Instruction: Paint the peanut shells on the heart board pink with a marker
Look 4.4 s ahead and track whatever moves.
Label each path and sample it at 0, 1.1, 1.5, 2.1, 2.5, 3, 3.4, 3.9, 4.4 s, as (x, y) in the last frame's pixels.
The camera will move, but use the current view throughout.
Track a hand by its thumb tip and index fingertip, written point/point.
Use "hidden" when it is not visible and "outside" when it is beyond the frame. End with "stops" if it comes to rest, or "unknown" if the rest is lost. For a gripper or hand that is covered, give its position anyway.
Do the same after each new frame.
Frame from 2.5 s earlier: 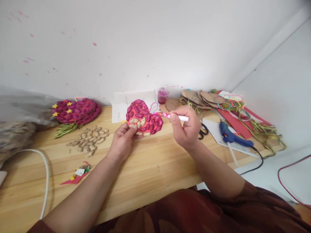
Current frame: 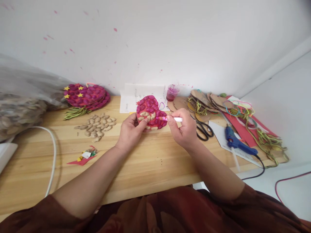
white marker with pink tip: (170, 118) (172, 118) (170, 117) (176, 112) (184, 83) (178, 86) (182, 84) (166, 111) (168, 111)
left hand: (152, 118)/(148, 118) (152, 118)/(149, 118) (151, 118)/(150, 118) (150, 116)/(148, 116) (148, 115)/(147, 115) (149, 115)/(148, 115) (147, 113)/(147, 114) (149, 116)/(148, 116) (150, 117)/(149, 117)
right hand: (169, 118)/(170, 120) (171, 117)/(170, 116) (170, 117)/(170, 116) (176, 112)/(176, 111) (184, 77)/(186, 81) (174, 84)/(177, 88) (182, 80)/(184, 83) (166, 110)/(167, 110) (167, 111)/(168, 110)

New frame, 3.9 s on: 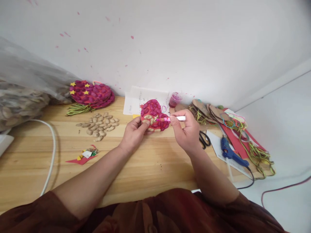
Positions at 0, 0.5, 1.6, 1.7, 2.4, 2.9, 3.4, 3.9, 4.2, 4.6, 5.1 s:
right hand: (172, 117)/(172, 118) (173, 118)/(173, 118) (176, 118)/(177, 117) (176, 118)/(176, 117) (174, 120)/(174, 119) (169, 123)/(170, 123) (169, 123)/(170, 124) (170, 123)/(171, 123) (170, 123)/(171, 123) (172, 122)/(172, 121) (173, 120)/(173, 120)

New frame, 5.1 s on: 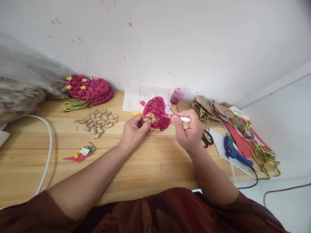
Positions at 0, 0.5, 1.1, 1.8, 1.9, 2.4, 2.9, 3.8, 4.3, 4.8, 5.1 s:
white marker with pink tip: (175, 118) (172, 120) (171, 121) (171, 122) (170, 122) (170, 123) (169, 123) (170, 121) stops
right hand: (174, 118)/(175, 117) (173, 119)/(173, 119) (171, 120)/(172, 122) (168, 122)/(168, 121) (167, 122)/(167, 123) (166, 123)/(167, 123) (167, 123)/(167, 124) (169, 121)/(169, 122) (172, 120)/(171, 120) stops

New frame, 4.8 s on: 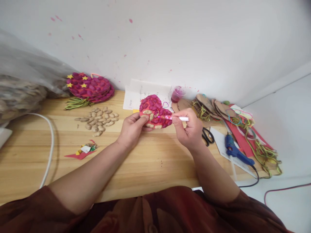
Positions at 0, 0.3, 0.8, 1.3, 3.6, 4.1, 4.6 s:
heart board covered with pink peanut shells: (155, 113) (155, 113) (156, 113) (156, 114) hidden hidden (160, 120)

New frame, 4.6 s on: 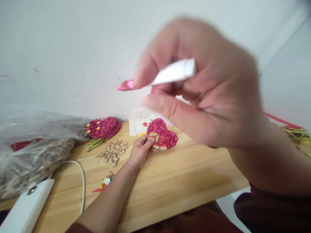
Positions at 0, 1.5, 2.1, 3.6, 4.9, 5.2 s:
heart board covered with pink peanut shells: (162, 135) (161, 134) (157, 133) stops
white marker with pink tip: (158, 76) (177, 99) (171, 126) (167, 131) (166, 135) (164, 136)
right hand: (155, 95)/(151, 88) (175, 99)/(175, 101) (171, 124)/(171, 125) (167, 130)/(167, 131) (163, 136)/(162, 136) (163, 138)/(162, 137)

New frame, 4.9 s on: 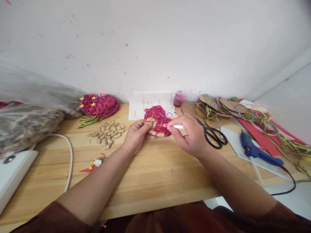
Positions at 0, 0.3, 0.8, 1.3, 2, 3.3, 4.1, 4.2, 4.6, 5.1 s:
white marker with pink tip: (173, 126) (170, 127) (175, 121) (178, 120) (182, 119) (183, 117) (180, 120) (176, 123) stops
right hand: (169, 127)/(168, 127) (168, 129)/(167, 129) (176, 122)/(176, 122) (178, 120)/(178, 120) (180, 119)/(180, 120) (181, 117)/(181, 118) (177, 119)/(180, 122) (175, 121)/(178, 124) stops

